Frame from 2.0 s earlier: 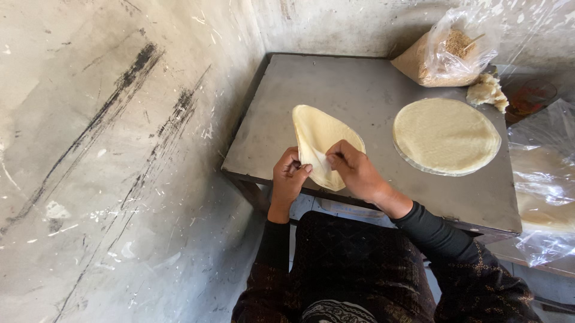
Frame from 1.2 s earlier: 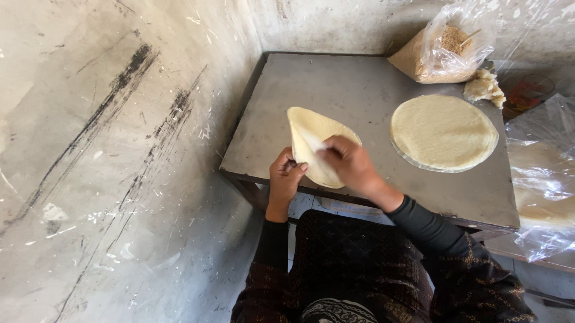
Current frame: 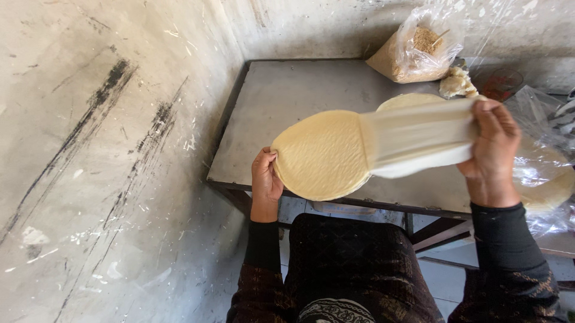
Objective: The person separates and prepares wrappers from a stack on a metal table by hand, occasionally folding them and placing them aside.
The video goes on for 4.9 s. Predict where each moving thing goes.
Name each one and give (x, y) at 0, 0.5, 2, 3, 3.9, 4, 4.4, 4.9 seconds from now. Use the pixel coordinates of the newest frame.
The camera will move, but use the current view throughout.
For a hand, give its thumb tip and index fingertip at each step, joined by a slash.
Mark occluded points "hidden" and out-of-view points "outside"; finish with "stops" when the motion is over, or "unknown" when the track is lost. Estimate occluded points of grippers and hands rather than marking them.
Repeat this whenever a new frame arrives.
stack of round pale wrappers: (322, 155) (309, 165) (314, 153) (320, 156) stops
thin round wrapper: (422, 136) (563, 86) (423, 124) stops
left hand: (272, 153)/(275, 150) (269, 150)/(272, 148) (295, 168)/(295, 166) (306, 188)/(304, 182) (311, 192)/(309, 185) (311, 192)/(309, 186) (307, 193)/(305, 186) (306, 191)/(304, 187)
right hand: (483, 104)/(478, 109) (530, 76)/(535, 67) (301, 181)/(308, 173) (313, 187)/(313, 182) (318, 190)/(319, 187) (318, 190)/(319, 187) (317, 189)/(317, 187) (323, 189)/(321, 185)

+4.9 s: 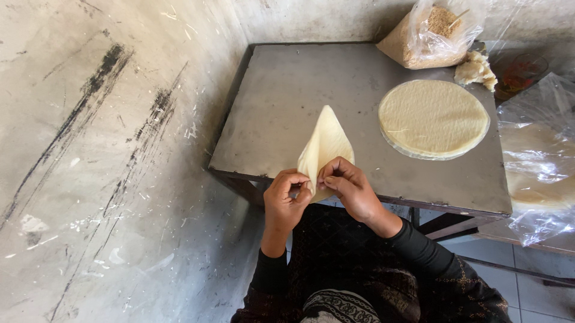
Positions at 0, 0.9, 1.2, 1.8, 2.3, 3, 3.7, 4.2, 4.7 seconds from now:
stack of round pale wrappers: (325, 150) (326, 149) (324, 146) (320, 147) (309, 160) (333, 147) (324, 153) stops
thin round wrapper: hidden hidden (318, 171) (330, 157) (358, 160) (440, 164) (449, 100) (433, 115) (434, 116)
left hand: (309, 182)/(307, 178) (321, 178)/(300, 169) (305, 173)/(300, 171) (304, 169)/(304, 168) (272, 150)/(278, 151) (291, 128)/(295, 129) (284, 129)/(288, 131) stops
right hand: (326, 180)/(325, 176) (318, 185)/(318, 175) (325, 177)/(324, 174) (335, 147)/(335, 148) (369, 130)/(370, 133) (520, 134)/(507, 141) (418, 108)/(420, 104) (392, 124)/(397, 120) (393, 133)/(399, 127)

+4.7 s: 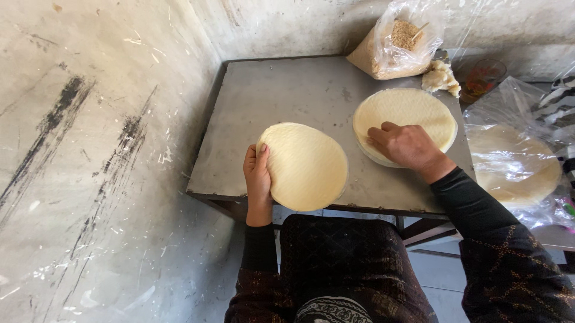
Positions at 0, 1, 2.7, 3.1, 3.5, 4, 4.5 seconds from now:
stack of round pale wrappers: (304, 166) (309, 154) (306, 162) (286, 164) stops
thin round wrapper: hidden hidden (416, 165) (546, 132) (419, 118) (410, 122) (407, 122)
left hand: (264, 145)/(269, 148) (287, 168)/(292, 163) (257, 150)/(269, 140) (249, 150)/(265, 140) (251, 149)/(267, 137) (251, 150)/(265, 137) (254, 148)/(265, 131)
right hand: (369, 141)/(374, 135) (293, 180)/(301, 173) (490, 137)/(478, 139) (546, 74)/(541, 69) (382, 125)/(385, 122) (374, 133)/(372, 128) (367, 140)/(374, 137)

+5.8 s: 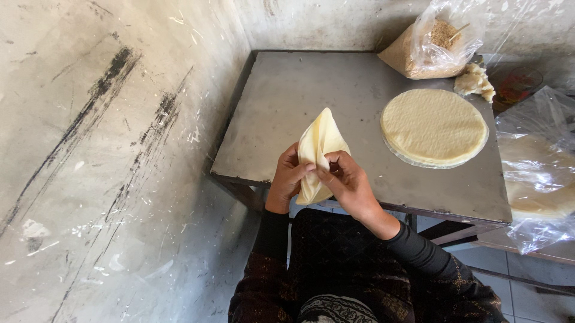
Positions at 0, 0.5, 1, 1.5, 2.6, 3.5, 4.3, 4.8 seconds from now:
left hand: (313, 164)/(313, 144) (305, 167)/(300, 159) (311, 187)/(309, 181) (312, 190)/(311, 186) (321, 192)/(322, 189) (326, 183)/(325, 179) (323, 183)/(320, 182) (328, 185)/(320, 181)
right hand: (319, 173)/(321, 166) (321, 177)/(318, 173) (320, 185)/(317, 180) (321, 190)/(320, 186) (335, 193)/(334, 190) (332, 192)/(333, 186) (339, 190)/(340, 188) (334, 187)/(338, 179)

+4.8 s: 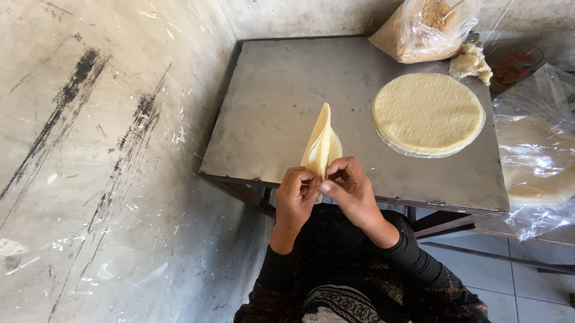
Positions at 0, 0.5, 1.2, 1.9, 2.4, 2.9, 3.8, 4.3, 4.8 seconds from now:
stack of round pale wrappers: (322, 149) (319, 148) (310, 145) (310, 168) (312, 157) (295, 150) stops
thin round wrapper: hidden (321, 172) (314, 180) (376, 193) (420, 182) (560, 136) (448, 103) (464, 70) (459, 83)
left hand: (321, 179)/(313, 176) (310, 176)/(298, 164) (297, 166)/(299, 167) (268, 138)/(278, 150) (270, 122)/(279, 126) (258, 116)/(265, 120) (259, 120)/(267, 127) stops
right hand: (327, 182)/(330, 173) (320, 172)/(322, 165) (328, 166)/(326, 164) (402, 136)/(396, 146) (482, 143)/(465, 150) outside (391, 116)/(395, 113) (497, 57)/(495, 54) unknown

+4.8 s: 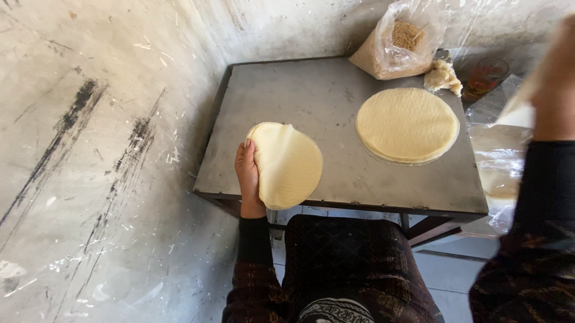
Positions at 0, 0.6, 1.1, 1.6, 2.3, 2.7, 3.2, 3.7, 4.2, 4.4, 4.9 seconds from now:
stack of round pale wrappers: (286, 165) (286, 164) (286, 163) (288, 162) (299, 173) (284, 156) (302, 155) (293, 166) stops
thin round wrapper: (427, 96) (415, 119) (410, 121) (406, 124) (406, 124) (406, 124) (406, 124) (406, 124) hidden hidden hidden
thin round wrapper: hidden hidden hidden hidden (315, 171) (337, 151) (397, 148) (568, 133) (411, 120) (410, 119) (407, 121)
left hand: (248, 139)/(255, 145) (248, 140)/(256, 145) (249, 139)/(257, 146) (256, 145)/(267, 143) (291, 166)/(297, 169) (242, 152)/(254, 142) (258, 144)/(267, 144) (255, 142)/(261, 142) stops

